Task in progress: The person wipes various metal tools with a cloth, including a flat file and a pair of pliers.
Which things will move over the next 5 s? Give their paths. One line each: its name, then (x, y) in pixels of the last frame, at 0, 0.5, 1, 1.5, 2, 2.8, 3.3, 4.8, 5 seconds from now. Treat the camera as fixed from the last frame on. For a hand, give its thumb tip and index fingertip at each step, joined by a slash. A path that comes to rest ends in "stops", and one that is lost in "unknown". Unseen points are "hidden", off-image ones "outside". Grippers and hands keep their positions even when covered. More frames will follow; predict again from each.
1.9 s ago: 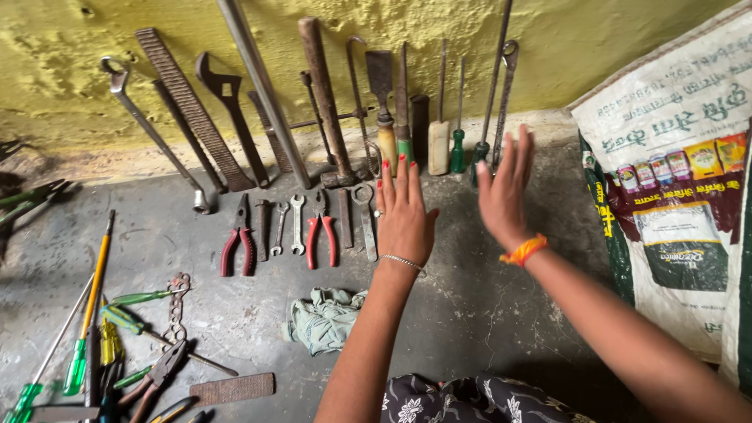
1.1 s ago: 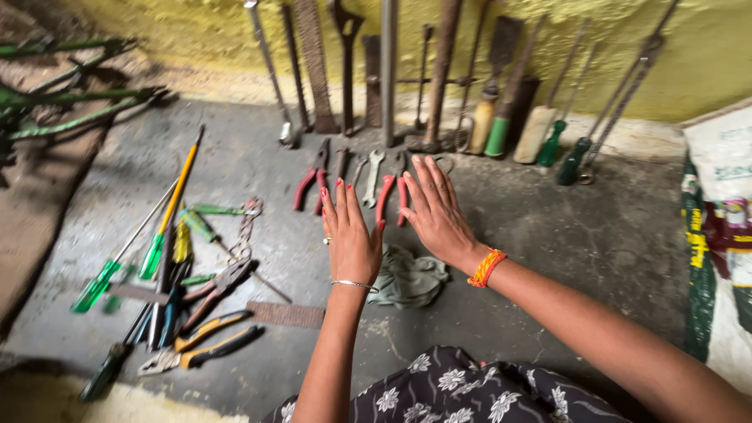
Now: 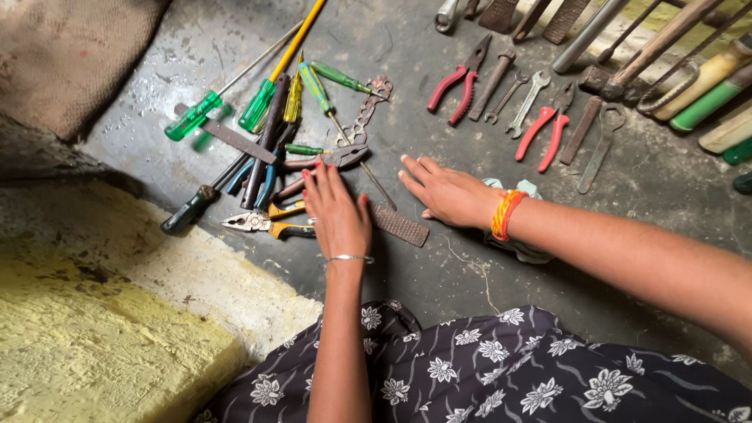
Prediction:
dark metal tube (box spanner): (267, 141) (267, 141) (267, 141) (267, 141) (267, 141) (278, 173) (326, 186) (597, 233) (587, 228)
pale green cloth rag: (517, 223) (517, 223) (517, 223) (517, 223) (517, 223) (517, 223) (517, 223) (617, 173) (581, 203)
left hand: (361, 197)/(328, 167) (360, 207)/(342, 186) (346, 176)/(317, 145) (311, 166)/(290, 147) (268, 176)/(247, 169) (294, 203)/(276, 211) (336, 215)/(338, 213) (573, 262)/(560, 234) (566, 250)/(553, 220)
right hand: (429, 218)/(405, 173) (427, 221)/(406, 166) (414, 222)/(401, 167) (414, 224)/(381, 163) (415, 225)/(382, 164) (414, 228)/(391, 171) (454, 244)/(435, 198) (625, 205)/(617, 161) (575, 263)/(567, 222)

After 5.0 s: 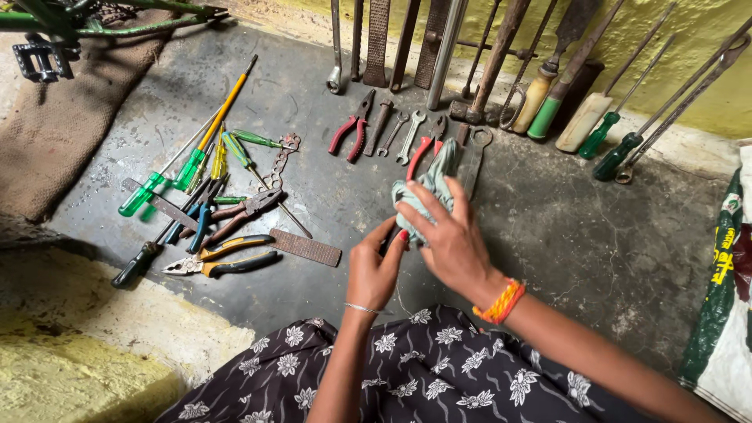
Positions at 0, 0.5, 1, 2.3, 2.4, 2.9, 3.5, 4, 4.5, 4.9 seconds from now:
dark metal tube (box spanner): (412, 211) (433, 200) (437, 156) (403, 192) (406, 195) (413, 212) (369, 202) (402, 213) (390, 212) (390, 210)
pale green cloth rag: (425, 197) (493, 166) (424, 204) (437, 201) (430, 198) (439, 211) (460, 224) (438, 209) (441, 218) (458, 230)
left hand: (404, 232)/(397, 212) (398, 248)/(409, 228) (414, 217)/(414, 197) (401, 186)/(395, 179) (398, 193)/(389, 184) (401, 211)/(397, 206) (330, 204)/(328, 189) (364, 204)/(360, 208) (350, 206)/(349, 209) (345, 214)/(345, 207)
right hand: (429, 246)/(405, 211) (481, 161)/(487, 128) (421, 199)/(420, 189) (410, 226)/(425, 179) (409, 217)/(430, 157) (413, 225)/(397, 204) (455, 231)/(451, 207) (423, 237)/(417, 187) (425, 241)/(434, 207) (457, 226)/(452, 204)

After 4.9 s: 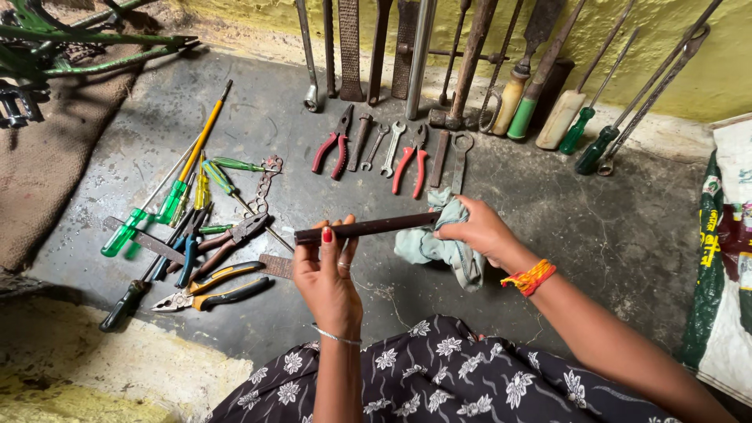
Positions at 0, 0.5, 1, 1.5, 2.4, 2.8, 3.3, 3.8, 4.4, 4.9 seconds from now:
dark metal tube (box spanner): (369, 227) (387, 227) (375, 226) (396, 232) (387, 227) (385, 224) (389, 231) (380, 232) (390, 236) (375, 224)
pale green cloth rag: (443, 237) (455, 230) (450, 210) (398, 221) (451, 231) (455, 226) (383, 236) (425, 225) (398, 236) (443, 209)
left hand: (326, 234)/(326, 227) (367, 238)/(354, 226) (338, 239)/(320, 230) (366, 238)/(360, 228) (360, 233)/(361, 223) (333, 235)/(334, 222) (349, 237)/(347, 227) (339, 242)/(336, 238) (360, 244)/(345, 235) (324, 234)/(326, 231)
right hand: (440, 234)/(433, 213) (448, 231)/(462, 214) (430, 207)/(472, 172) (411, 249)/(389, 205) (452, 235)/(458, 203) (459, 224)/(462, 200) (404, 254)/(373, 206) (435, 232)/(420, 209) (398, 259)/(365, 214) (439, 218)/(442, 189)

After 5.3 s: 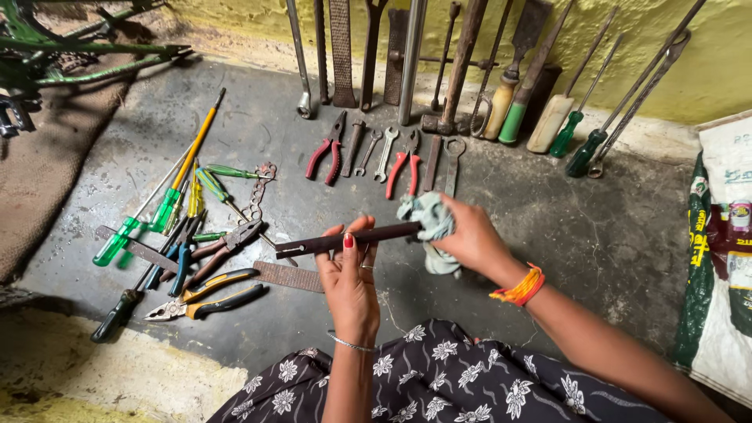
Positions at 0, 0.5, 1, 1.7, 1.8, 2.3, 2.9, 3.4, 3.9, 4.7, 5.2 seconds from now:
dark metal tube (box spanner): (349, 240) (375, 215) (375, 252) (425, 191) (423, 192) (432, 199) (433, 203) (435, 207) (426, 202) (430, 196) (437, 210)
pale green cloth rag: (431, 229) (444, 173) (447, 223) (438, 207) (442, 210) (449, 208) (444, 228) (446, 220) (439, 214) (440, 204) (443, 236)
left hand: (347, 240)/(340, 227) (378, 236)/(367, 208) (403, 246)/(402, 213) (413, 196)/(407, 168) (424, 189)/(420, 161) (437, 195)/(438, 171) (453, 197)/(430, 191) (455, 200)/(425, 203) (437, 194)/(428, 182) (427, 212)/(443, 172) (449, 202)/(451, 178)
right hand: (431, 238)/(430, 206) (425, 207)/(451, 152) (446, 176)/(429, 183) (431, 206)/(436, 173) (441, 209)/(437, 172) (437, 213)/(440, 174) (432, 235)/(440, 205) (434, 216)/(438, 199) (440, 219)/(434, 183) (434, 215)/(439, 178) (430, 233)/(435, 211)

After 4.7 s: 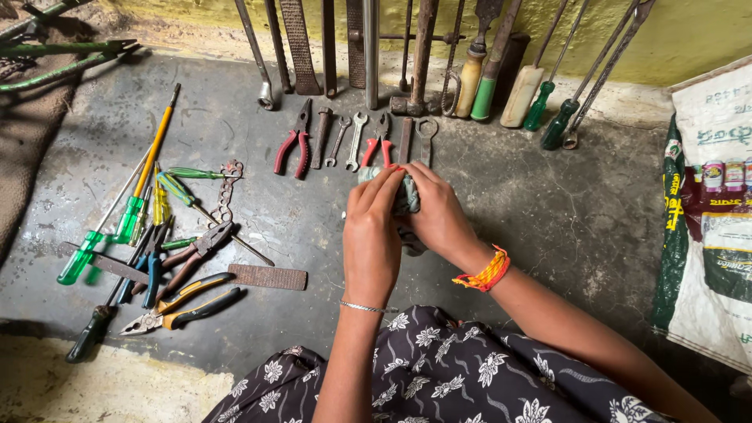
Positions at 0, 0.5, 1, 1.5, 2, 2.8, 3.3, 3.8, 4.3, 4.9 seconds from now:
dark metal tube (box spanner): (390, 194) (400, 206) (384, 196) (347, 197) (351, 201) (352, 227) (344, 244) (363, 232) (398, 206) (393, 201)
pale green cloth rag: (403, 200) (412, 230) (398, 197) (461, 195) (441, 199) (442, 171) (436, 223) (431, 216) (415, 207) (410, 208)
left hand: (387, 211)/(398, 169) (408, 199)/(407, 175) (379, 195)/(371, 175) (269, 213)/(258, 200) (292, 218)/(277, 202) (365, 222)/(356, 196) (378, 235)/(389, 204) (378, 222)/(368, 195) (394, 226)/(391, 197) (391, 198)/(390, 168)
right hand: (399, 212)/(399, 174) (399, 229)/(401, 206) (391, 204)/(393, 176) (447, 200)/(442, 168) (432, 174)/(434, 169) (432, 172)/(454, 133) (410, 185)/(421, 199) (453, 168)/(439, 168) (393, 206)/(400, 186) (400, 210)/(403, 183)

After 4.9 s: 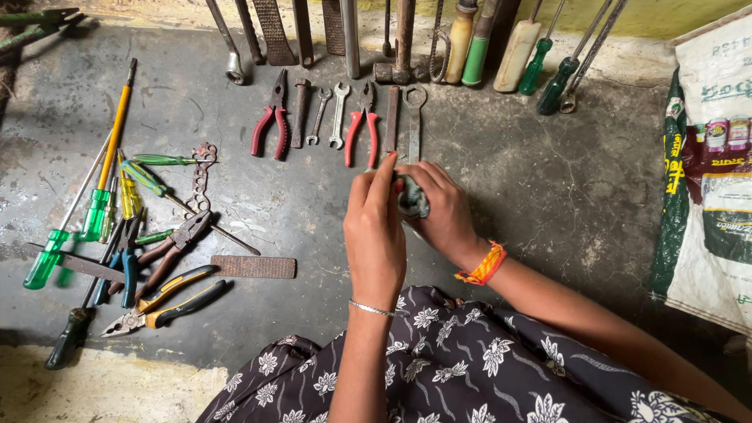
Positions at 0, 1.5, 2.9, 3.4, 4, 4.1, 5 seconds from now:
dark metal tube (box spanner): (394, 192) (391, 194) (375, 193) (385, 201) (388, 209) (381, 208) (349, 194)
pale green cloth rag: (411, 197) (412, 195) (464, 195) (461, 159) (390, 211) (395, 208) (429, 231)
left hand: (391, 189)/(390, 156) (407, 180)/(382, 184) (322, 220)/(313, 209) (346, 209)/(340, 193) (359, 213)/(355, 196) (344, 213)/(345, 200) (356, 198)/(336, 171)
right hand: (400, 199)/(403, 170) (400, 203)/(400, 174) (448, 175)/(444, 168) (448, 142)/(475, 118) (413, 230)/(387, 180) (422, 216)/(397, 180) (420, 242)/(415, 194)

